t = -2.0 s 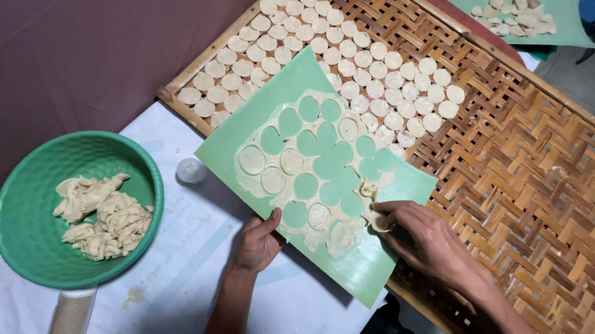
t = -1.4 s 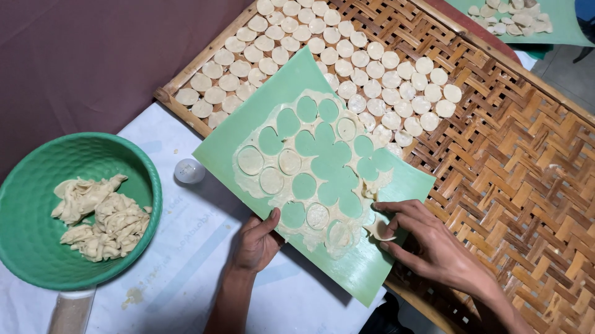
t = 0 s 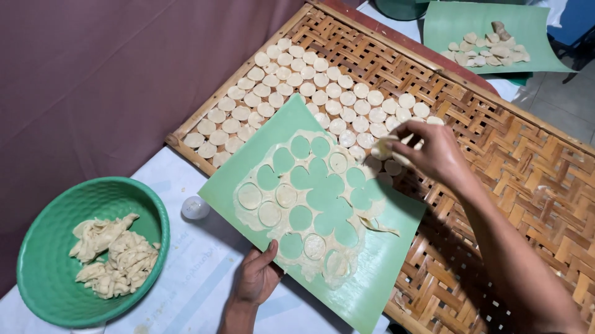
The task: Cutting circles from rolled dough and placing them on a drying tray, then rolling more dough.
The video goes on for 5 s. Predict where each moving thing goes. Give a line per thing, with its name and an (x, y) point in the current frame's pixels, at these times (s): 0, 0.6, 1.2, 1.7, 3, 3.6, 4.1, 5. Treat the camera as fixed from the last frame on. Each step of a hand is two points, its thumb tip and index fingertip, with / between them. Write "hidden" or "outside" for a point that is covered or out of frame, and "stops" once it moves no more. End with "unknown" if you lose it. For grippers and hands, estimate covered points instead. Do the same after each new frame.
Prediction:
green plastic sheet: (311, 212) (315, 213) (318, 208) (324, 210) (324, 212) (320, 210) (324, 207) (333, 211)
dough circle: (383, 147) (388, 93) (399, 87) stops
dough circle: (286, 196) (286, 196) (286, 196) (286, 196) (300, 204) (379, 92) (380, 81) (381, 78)
left hand: (275, 246)/(285, 223) (274, 248)/(288, 228) (281, 247)/(292, 224) (283, 247)/(294, 223) (283, 246)/(294, 220) (281, 244)/(293, 223) (281, 243)/(293, 222) (287, 241)/(298, 218)
right hand: (391, 145)/(392, 141) (395, 90)/(400, 88) (347, 163)/(340, 156) (297, 203)/(286, 187) (316, 200)/(313, 196) (381, 85)/(381, 85) (387, 78)/(390, 69) (290, 215)/(285, 204)

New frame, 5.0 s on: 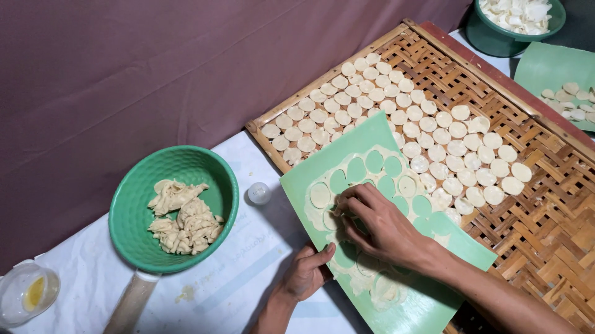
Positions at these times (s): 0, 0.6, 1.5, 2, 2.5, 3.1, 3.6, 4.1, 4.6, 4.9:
green plastic sheet: (383, 232) (377, 226) (373, 224) (381, 222) (384, 226) (386, 228) (381, 223) (372, 220) (371, 218) (379, 223)
dough circle: (332, 218) (339, 230) (445, 108) stops
dough circle: (320, 195) (320, 195) (320, 195) (320, 195) (320, 195) (322, 195) (345, 172) (430, 107) (431, 95) (432, 96)
left hand: (333, 249)/(345, 230) (329, 247)/(343, 234) (327, 252)/(339, 235) (333, 251)/(344, 230) (335, 252)/(346, 229) (335, 251)/(346, 231) (331, 248)/(345, 233) (325, 251)/(336, 238) (321, 249)/(331, 229) (328, 252)/(341, 237)
right hand: (343, 224)/(341, 213) (346, 229)/(341, 222) (443, 102)/(446, 104) (365, 176)/(359, 165) (335, 215)/(324, 192) (326, 215)/(324, 202) (356, 171)/(352, 167) (429, 104)/(429, 106) (438, 89)/(442, 95) (435, 88)/(438, 96)

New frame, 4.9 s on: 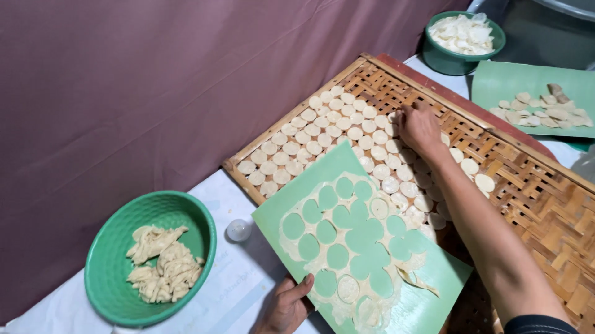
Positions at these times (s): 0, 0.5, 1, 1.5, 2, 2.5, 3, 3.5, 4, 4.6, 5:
green plastic sheet: (359, 246) (362, 250) (356, 248) (354, 246) (354, 245) (356, 243) (358, 244) (354, 246) (342, 242) (347, 242) (347, 244)
dough circle: (348, 289) (348, 289) (348, 289) (343, 286) (345, 284) (374, 159) (385, 115) (380, 110) (390, 107) stops
left hand: (311, 282)/(323, 265) (308, 275)/(325, 261) (305, 275)/(320, 257) (304, 274)/(320, 254) (305, 274)/(318, 257) (305, 272)/(321, 255) (306, 275)/(321, 259) (304, 274)/(320, 254) (297, 274)/(314, 253) (302, 275)/(321, 262) (299, 271)/(316, 252)
right hand: (398, 109)/(402, 115) (339, 239)/(329, 225) (357, 293)/(342, 275) (354, 292)/(338, 272) (349, 291)/(349, 282) (380, 156)/(378, 151) (388, 110)/(392, 109) (379, 117)/(382, 104) (373, 304)/(359, 291) (376, 303)/(368, 283) (383, 294)/(376, 292)

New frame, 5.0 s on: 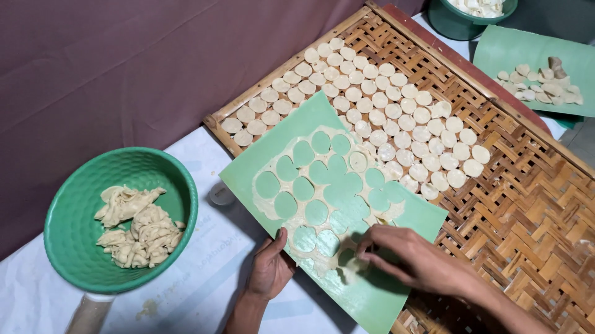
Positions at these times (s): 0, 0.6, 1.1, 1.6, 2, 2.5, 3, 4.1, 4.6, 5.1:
green plastic sheet: (335, 209) (337, 209) (338, 206) (332, 207) (328, 208) (324, 213) (330, 210) (334, 207) (310, 300) (270, 331)
dough circle: (356, 264) (370, 89) (380, 68) (379, 62) (392, 64) (392, 64) (392, 64) hidden hidden hidden
dough circle: (357, 161) (357, 161) (357, 161) (357, 161) (357, 161) (367, 170) (378, 131) (375, 56) hidden hidden
left hand: (283, 233)/(302, 216) (286, 233)/(305, 219) (287, 238)/(299, 216) (282, 233)/(299, 214) (281, 231)/(300, 213) (280, 235)/(300, 219) (282, 235)/(303, 219) (281, 239)/(300, 218) outside/(264, 331) unknown
right hand: (367, 258)/(360, 256) (375, 85)/(377, 83) (389, 61)/(389, 61) (383, 65)/(390, 51) (379, 162)/(370, 152) (358, 164)/(362, 161) (376, 127)/(381, 109) (368, 58)/(371, 56) (357, 161)/(353, 156) (247, 242)/(228, 205)

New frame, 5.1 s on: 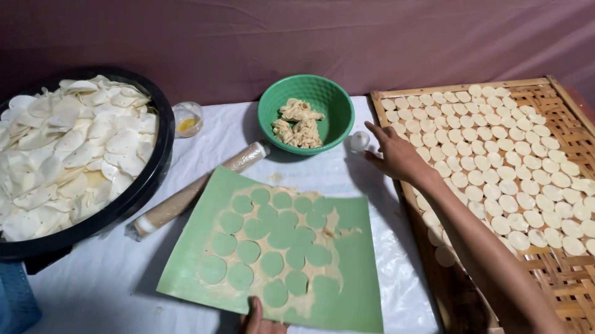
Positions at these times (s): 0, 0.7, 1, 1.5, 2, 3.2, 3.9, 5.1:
green plastic sheet: (354, 209) (300, 226) (308, 218) (308, 216) (309, 216) (306, 216) (303, 215) (310, 210)
small clear plastic cutter cup: (359, 141) (366, 176) (336, 181) (339, 153) (301, 160) (352, 180) (338, 221) (366, 242)
leftover dough scraps: (274, 246) (274, 246) (280, 198) (278, 192) (276, 202) (280, 225) (280, 226) (290, 223)
right hand: (368, 152)/(369, 123) (350, 177)/(370, 171) (330, 178)/(345, 169) (325, 153)/(343, 153) (288, 163)/(307, 164) (336, 182)/(356, 179) (334, 225)/(352, 221) (352, 242)/(372, 249)

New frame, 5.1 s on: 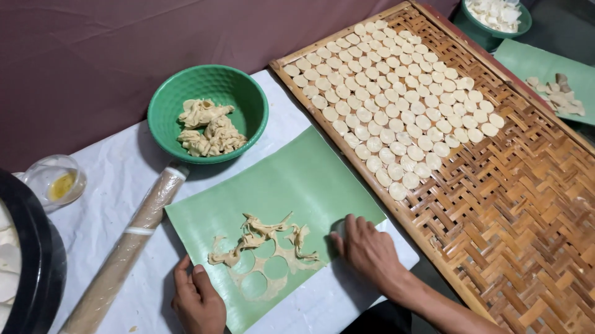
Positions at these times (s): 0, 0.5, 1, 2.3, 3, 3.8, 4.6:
green plastic sheet: (274, 223) (274, 223) (284, 221) (289, 226) (287, 231) (291, 221) (293, 227)
small clear plastic cutter cup: (342, 227) (314, 250) (303, 269) (260, 261) (279, 140) (277, 134) (277, 134)
leftover dough scraps: (263, 249) (261, 249) (265, 247) (259, 241) (258, 235) (270, 229) (270, 201)
left hand: (197, 273)/(190, 260) (201, 271)/(194, 256) (206, 273)/(200, 257) (205, 277)/(204, 261) (210, 276)/(196, 259) (217, 290)/(193, 266) (140, 282)/(105, 273)
right hand: (331, 234)/(349, 231) (307, 254)/(325, 244) (292, 274)/(312, 257) (250, 273)/(266, 244) (271, 152)/(284, 131) (287, 250)/(293, 230) (290, 211)/(279, 184)

